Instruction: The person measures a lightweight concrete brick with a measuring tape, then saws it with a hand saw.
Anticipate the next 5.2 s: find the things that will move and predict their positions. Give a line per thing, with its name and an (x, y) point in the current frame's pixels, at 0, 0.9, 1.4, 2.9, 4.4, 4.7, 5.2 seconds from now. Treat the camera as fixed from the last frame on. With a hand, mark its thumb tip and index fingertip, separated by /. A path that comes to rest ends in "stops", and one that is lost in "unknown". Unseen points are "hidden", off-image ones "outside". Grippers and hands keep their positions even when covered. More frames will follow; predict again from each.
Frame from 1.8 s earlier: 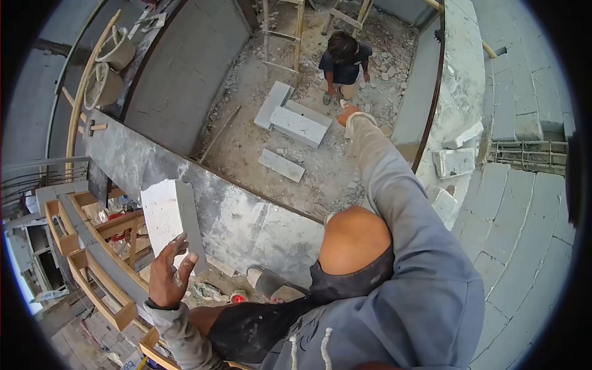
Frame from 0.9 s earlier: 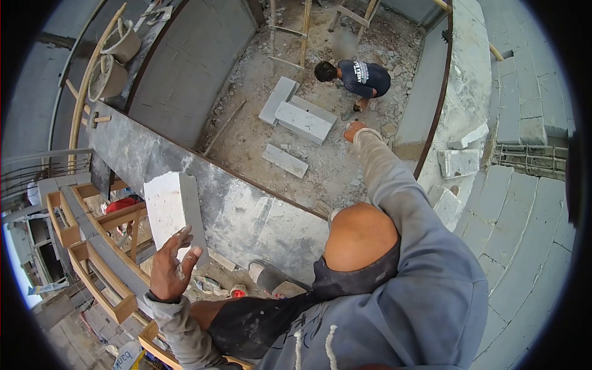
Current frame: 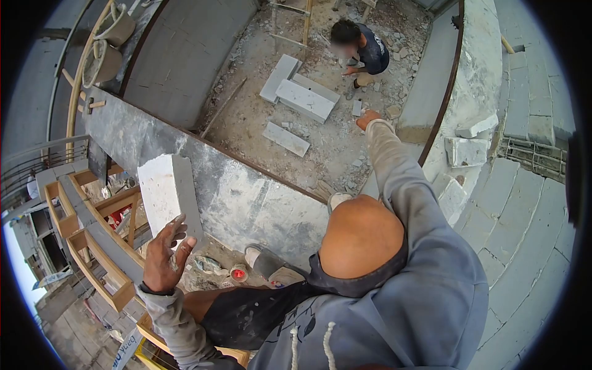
large white lightweight concrete brick: (170, 197) (183, 186) (185, 183) (199, 194) (170, 202) (169, 202) (150, 227)
small broken white concrete chunk: hidden (346, 103) (360, 118) (406, 261) hidden hidden hidden
rusty machete with a brown handle: hidden hidden hidden hidden (491, 238) (248, 53) (114, 196)
left hand: (193, 241)/(181, 218) (202, 227)/(193, 208) (202, 232)/(192, 216) (209, 209)/(206, 194) (179, 251)/(190, 242) (177, 246)/(186, 236) (165, 250)/(173, 240)
right hand: (361, 121)/(364, 114) (356, 126)/(377, 126) (372, 114)/(370, 116) (403, 284)/(419, 257) (463, 179)/(468, 171) (304, 113)/(318, 111) (148, 217)/(147, 207)

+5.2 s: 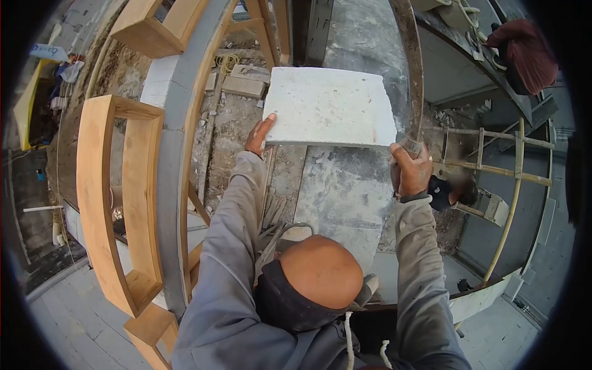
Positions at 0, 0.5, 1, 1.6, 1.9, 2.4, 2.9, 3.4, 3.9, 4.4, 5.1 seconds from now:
large white lightweight concrete brick: (328, 106) (325, 128) (324, 134) (325, 133) (322, 132) (323, 132) (324, 133) stops
rusty machete with a brown handle: (413, 83) (382, 140) (371, 136) (367, 140) (372, 136) (368, 135) (372, 141) (517, 191) (418, 122) (370, 136) (380, 132)
left hand: (271, 116)/(271, 116) (276, 153)/(275, 152) (268, 146)/(257, 142) (263, 146)/(264, 143) (262, 141)/(260, 139) (260, 140)/(262, 139) (264, 141)/(264, 140) (265, 143)/(264, 140) (269, 147)/(264, 144) stops
right hand: (392, 145)/(399, 140) (372, 183)/(377, 181) (360, 184)/(365, 183) (354, 181)/(360, 181) (360, 182)/(362, 182) (358, 182)/(359, 182) (367, 186)/(370, 188) (446, 168)/(448, 172) (389, 174)/(393, 178) (362, 186)/(363, 189) (369, 185)/(370, 187)

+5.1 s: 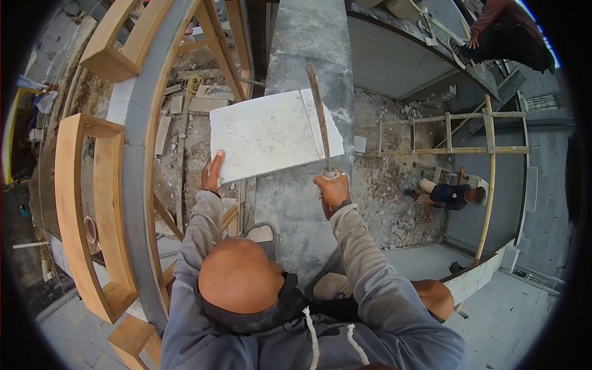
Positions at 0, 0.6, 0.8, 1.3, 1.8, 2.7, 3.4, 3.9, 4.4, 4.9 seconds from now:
large white lightweight concrete brick: (275, 134) (275, 135) (276, 134) (276, 136) (276, 135) (277, 137) (282, 133) (282, 105) stops
rusty machete with a brown handle: (321, 122) (317, 133) (408, 79) (319, 135) (527, 186) (314, 137) (376, 110) (382, 86) (335, 91) (347, 80)
left hand: (221, 154)/(218, 152) (221, 156)/(217, 158) (221, 155)/(214, 155) (222, 160)/(222, 159) (220, 155)/(219, 155) (219, 154)/(213, 154) (209, 145)/(222, 144) (225, 108)/(213, 122) (227, 102)/(214, 117) (227, 101)/(218, 115)
right hand: (317, 174)/(320, 177) (315, 198)/(318, 199) (366, 130)/(370, 137) (317, 195)/(320, 198) (424, 124)/(421, 122) (308, 198)/(312, 199) (352, 143)/(353, 130) (356, 132)/(359, 124) (334, 144)/(336, 143) (342, 138)/(345, 136)

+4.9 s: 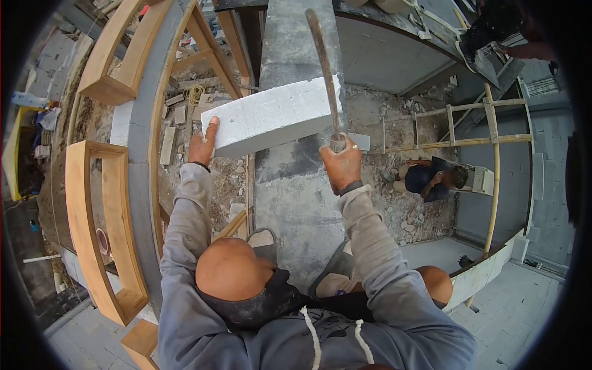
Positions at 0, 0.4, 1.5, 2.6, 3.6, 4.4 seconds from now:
large white lightweight concrete brick: (271, 117) (273, 116) (273, 115) (273, 117) (261, 118) (268, 137)
rusty machete with a brown handle: (329, 88) (384, 59) (320, 104) (525, 99) (321, 61) (400, 120)
narrow white concrete brick piece: hidden hidden hidden hidden (328, 101) (352, 114)
left hand: (217, 119)/(212, 130) (215, 119)/(211, 130) (219, 118)/(207, 131) (219, 119)/(213, 130) (216, 119)/(214, 130) (220, 147)/(217, 145)
right hand: (327, 145)/(331, 143) (352, 117)/(360, 118) (322, 157)/(327, 154) (429, 71)/(436, 78) (322, 102)/(334, 84) (378, 130)/(384, 126)

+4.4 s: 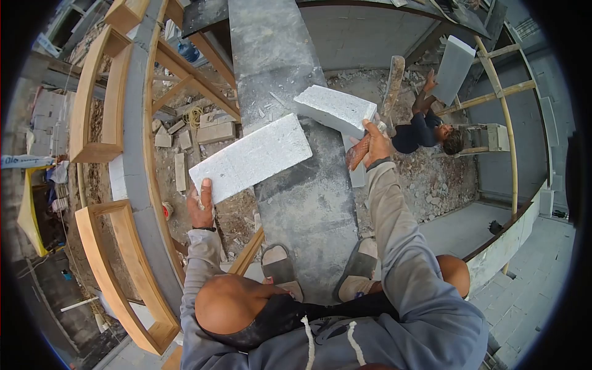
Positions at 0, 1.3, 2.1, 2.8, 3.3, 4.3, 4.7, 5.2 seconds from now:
large white lightweight concrete brick: (252, 158) (243, 138) (246, 144) (245, 149) (244, 149) (240, 151) (250, 158) (263, 178)
rusty machete with a brown handle: (388, 104) (300, 108) (277, 123) (255, 141) (254, 138) (291, 61) (270, 93) (301, 135)
narrow white concrete brick piece: (335, 110) (302, 90) stops
left hand: (206, 182)/(206, 178) (197, 146)/(198, 153) (200, 158)/(204, 163) (199, 167)/(205, 170) (201, 167)/(206, 170) (199, 166)/(202, 160) (196, 155)/(196, 151) (244, 161)/(231, 160)
right hand: (365, 121)/(373, 113) (313, 161)/(315, 154) (291, 183)/(300, 179) (264, 197)/(280, 188) (267, 195)/(274, 189) (295, 112)/(302, 92) (301, 140)/(302, 126) (308, 184)/(312, 177)

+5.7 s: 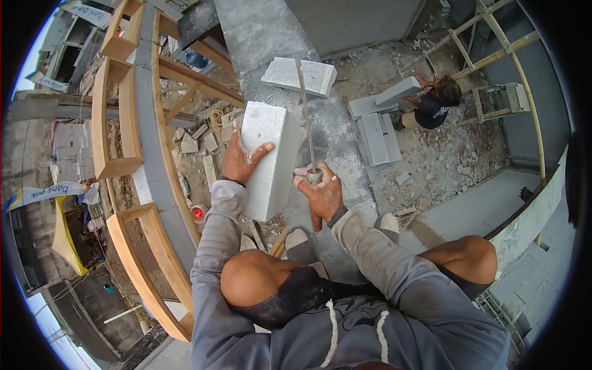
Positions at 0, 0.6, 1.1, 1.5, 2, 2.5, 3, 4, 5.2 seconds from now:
large white lightweight concrete brick: (268, 159) (262, 153) (258, 149) (257, 152) (255, 154) stops
rusty machete with a brown handle: (307, 120) (285, 116) (277, 130) (271, 126) (234, 93) (271, 128) (277, 131) (244, 85) (263, 110)
left hand: (273, 148)/(248, 132) (269, 178)/(242, 134) (266, 180)/(230, 140) (262, 183)/(228, 145) stops
right hand: (299, 181)/(304, 174) (308, 170)/(314, 158) (295, 181)/(305, 172) (295, 179)/(302, 174) (230, 177)/(243, 173) (299, 184)/(305, 182) (304, 185)/(309, 183) (262, 174)/(277, 172) (289, 178)/(297, 177)

